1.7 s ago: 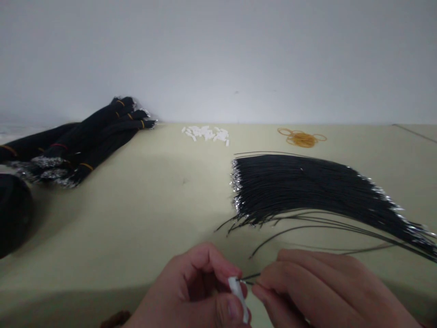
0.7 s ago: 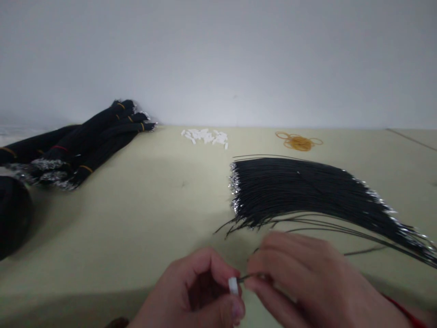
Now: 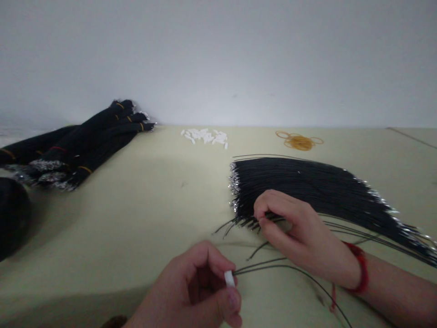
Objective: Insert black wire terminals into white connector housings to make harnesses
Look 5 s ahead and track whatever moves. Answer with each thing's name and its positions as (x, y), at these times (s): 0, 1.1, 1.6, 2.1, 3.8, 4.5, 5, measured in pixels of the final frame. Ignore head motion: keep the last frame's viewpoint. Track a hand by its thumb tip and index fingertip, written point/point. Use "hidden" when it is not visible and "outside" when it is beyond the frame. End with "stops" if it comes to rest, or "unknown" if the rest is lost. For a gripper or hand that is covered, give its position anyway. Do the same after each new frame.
white connector housing: (230, 282) (229, 281) (230, 285) (230, 279) (227, 277) (226, 272) (228, 276)
black harness wires: (287, 264) (248, 271) (248, 273) (271, 263) (256, 253) (262, 248) (254, 253)
left hand: (245, 289)/(230, 280) (239, 291)/(227, 279) (241, 298)/(228, 283) (243, 290)/(231, 281) (237, 274)/(226, 271) (236, 267)/(224, 266) (237, 272)/(225, 267)

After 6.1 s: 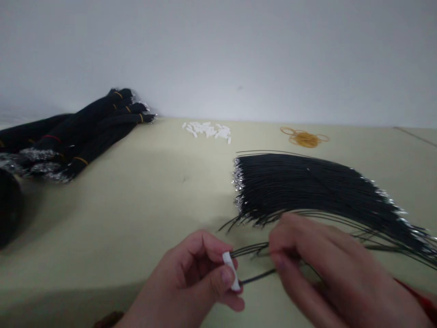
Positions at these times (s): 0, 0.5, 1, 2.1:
white connector housing: (231, 271) (232, 273) (235, 279) (236, 279)
black harness wires: (259, 248) (262, 254) (254, 258) (257, 273)
left hand: (244, 269)/(229, 265) (244, 274)/(231, 266) (245, 281)/(233, 275) (244, 288)/(234, 270)

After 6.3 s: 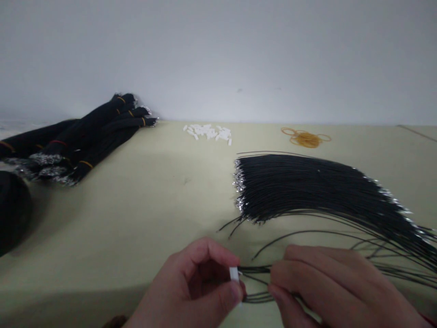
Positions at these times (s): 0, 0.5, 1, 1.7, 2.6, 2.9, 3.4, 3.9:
black harness wires: (261, 271) (283, 278) (267, 276) (256, 273) (284, 277) (284, 271) (289, 247) (289, 245)
left hand: (245, 285)/(235, 269) (245, 286)/(236, 273) (243, 285)/(235, 270) (243, 284)/(234, 266) (244, 290)/(237, 274) (248, 283)/(236, 270) (245, 278)/(231, 261) (243, 275)/(230, 260)

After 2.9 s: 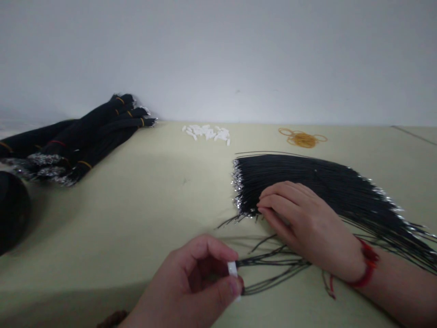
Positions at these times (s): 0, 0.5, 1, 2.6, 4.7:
black harness wires: (280, 266) (284, 243) (285, 241) (337, 248) (280, 244)
left hand: (245, 278)/(234, 266) (242, 272)/(229, 258) (241, 270)/(228, 256) (243, 282)/(230, 264) (239, 267)/(224, 253)
right hand: (263, 208)/(260, 207) (281, 283)/(261, 277) (268, 279)/(267, 281) (256, 257)/(254, 259) (269, 302)/(285, 279)

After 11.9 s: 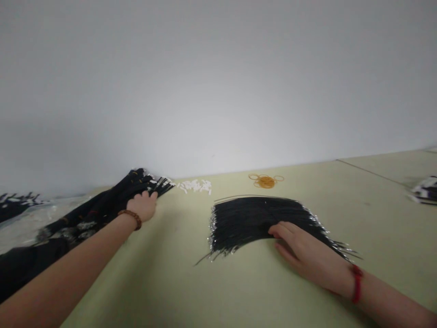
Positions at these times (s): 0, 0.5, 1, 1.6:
white connector housing: hidden hidden (209, 189) (191, 267)
black wire with metal terminals: hidden hidden (313, 209) (279, 272)
right hand: (279, 240)/(271, 235) (292, 228)/(298, 228) (309, 216)/(307, 215) (219, 264)/(215, 267)

